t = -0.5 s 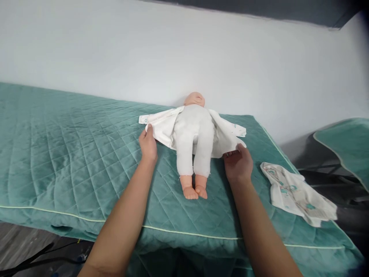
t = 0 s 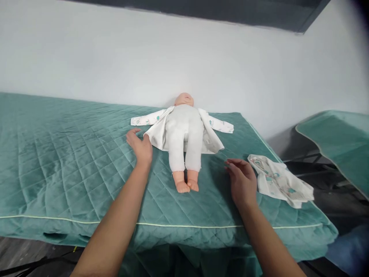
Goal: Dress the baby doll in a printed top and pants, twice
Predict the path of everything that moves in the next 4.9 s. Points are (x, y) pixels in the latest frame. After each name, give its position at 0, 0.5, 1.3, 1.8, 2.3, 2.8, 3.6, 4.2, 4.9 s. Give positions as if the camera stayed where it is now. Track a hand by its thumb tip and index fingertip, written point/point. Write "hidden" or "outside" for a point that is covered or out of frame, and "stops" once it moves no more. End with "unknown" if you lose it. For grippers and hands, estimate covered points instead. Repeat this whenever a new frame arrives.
white printed baby pants: (280, 182) (269, 182) (179, 186) hidden hidden hidden hidden (203, 267) hidden
left hand: (144, 135)/(140, 131) (151, 154)/(155, 151) unknown

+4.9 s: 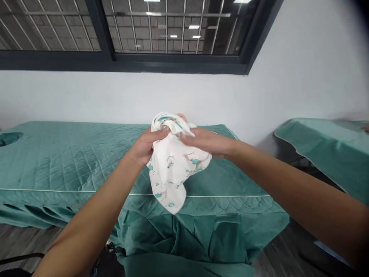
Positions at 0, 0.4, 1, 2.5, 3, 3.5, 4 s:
white printed baby pants: (174, 159) (176, 156) (179, 180) (182, 155) (179, 155) (177, 150) (180, 151)
left hand: (173, 129)/(180, 127) (186, 142)/(189, 135) (187, 164)/(184, 165) (187, 141)/(188, 139) (178, 139)/(176, 138) (176, 136)/(174, 138) (178, 142)/(175, 141)
right hand: (177, 138)/(174, 144) (186, 133)/(185, 129) (189, 166)/(187, 168) unknown

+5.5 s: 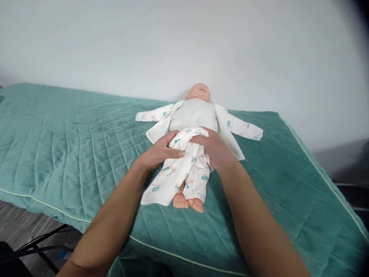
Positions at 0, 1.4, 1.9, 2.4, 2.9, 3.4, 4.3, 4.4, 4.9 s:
white printed baby pants: (182, 165) (188, 167) (183, 172) (191, 198) (183, 206) (182, 197) (176, 177) (176, 176) (180, 171)
left hand: (185, 149)/(188, 139) (190, 158)/(191, 151) (176, 149)/(179, 153) (187, 202)/(189, 188) (167, 210)/(165, 205) (166, 200)/(162, 199) (161, 156)/(155, 158) (162, 151)/(157, 154) (167, 141)/(165, 143)
right hand: (187, 138)/(184, 133) (186, 140)/(184, 137) (178, 151)/(179, 150) (184, 171)/(183, 165) (182, 180)/(186, 175) (181, 174)/(186, 171) (178, 164)/(172, 156) (180, 159)/(174, 153) (182, 148)/(185, 149)

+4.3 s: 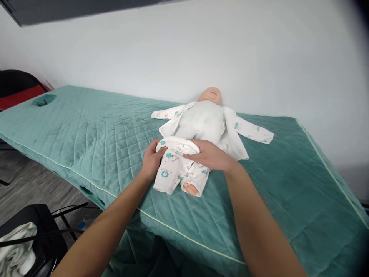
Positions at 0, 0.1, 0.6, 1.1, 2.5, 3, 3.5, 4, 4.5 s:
white printed baby pants: (181, 165) (181, 164) (185, 161) (188, 164) (188, 164) (192, 160) (191, 157) stops
left hand: (169, 145)/(165, 148) (171, 142)/(167, 145) (176, 135)/(174, 138) (175, 135)/(175, 140) (175, 137)/(171, 142) (184, 146)/(181, 143) (181, 127)/(180, 125) (183, 131)/(184, 128) (184, 131)/(184, 124)
right hand: (183, 153)/(179, 147) (185, 150)/(181, 146) (188, 141)/(191, 143) (199, 135)/(206, 145) (203, 140)/(206, 145) (209, 135)/(210, 135) (217, 134)/(218, 133) (217, 130)/(219, 127) (217, 131)/(217, 127)

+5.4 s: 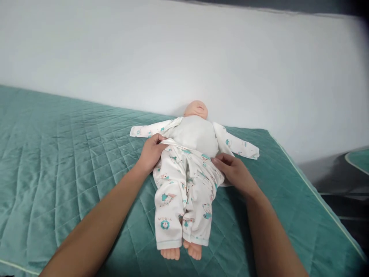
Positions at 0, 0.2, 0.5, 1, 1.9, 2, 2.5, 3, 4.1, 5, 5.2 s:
left hand: (171, 146)/(167, 143) (170, 147)/(169, 144) (175, 149)/(170, 143) (173, 144)/(174, 144) (176, 139)/(173, 143) (175, 138)/(172, 142) (174, 145)/(171, 147) (171, 151)/(174, 145) (175, 149)/(180, 147) (174, 148)/(178, 149) (173, 147)/(175, 150)
right hand: (211, 159)/(217, 168) (209, 166)/(214, 172) (207, 170)/(210, 169) (211, 168)/(217, 171) (213, 160)/(214, 159) (213, 160)/(214, 159) (214, 160)/(215, 158) (210, 162)/(213, 156) (212, 158)/(211, 152) (212, 156)/(213, 158) (213, 157)/(215, 157)

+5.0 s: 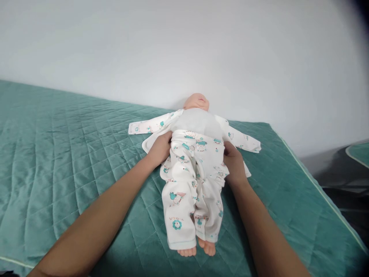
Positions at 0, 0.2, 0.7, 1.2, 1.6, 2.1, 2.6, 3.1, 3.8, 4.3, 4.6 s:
left hand: (175, 142)/(179, 143) (174, 141)/(175, 143) (173, 141)/(173, 141) (172, 132)/(173, 133) (182, 135)/(182, 130) (185, 140)/(179, 139) (187, 120)/(182, 123) (187, 120)/(181, 125) (181, 118)/(174, 125) (177, 130)/(175, 130) (174, 137)/(173, 132)
right hand: (214, 150)/(215, 151) (215, 150)/(217, 151) (215, 150)/(217, 147) (216, 147)/(221, 144) (218, 144)/(222, 142) (211, 152)/(218, 152) (211, 130)/(217, 136) (216, 124)/(219, 130) (223, 127)/(227, 131) (215, 142)/(217, 142) (218, 146)/(220, 143)

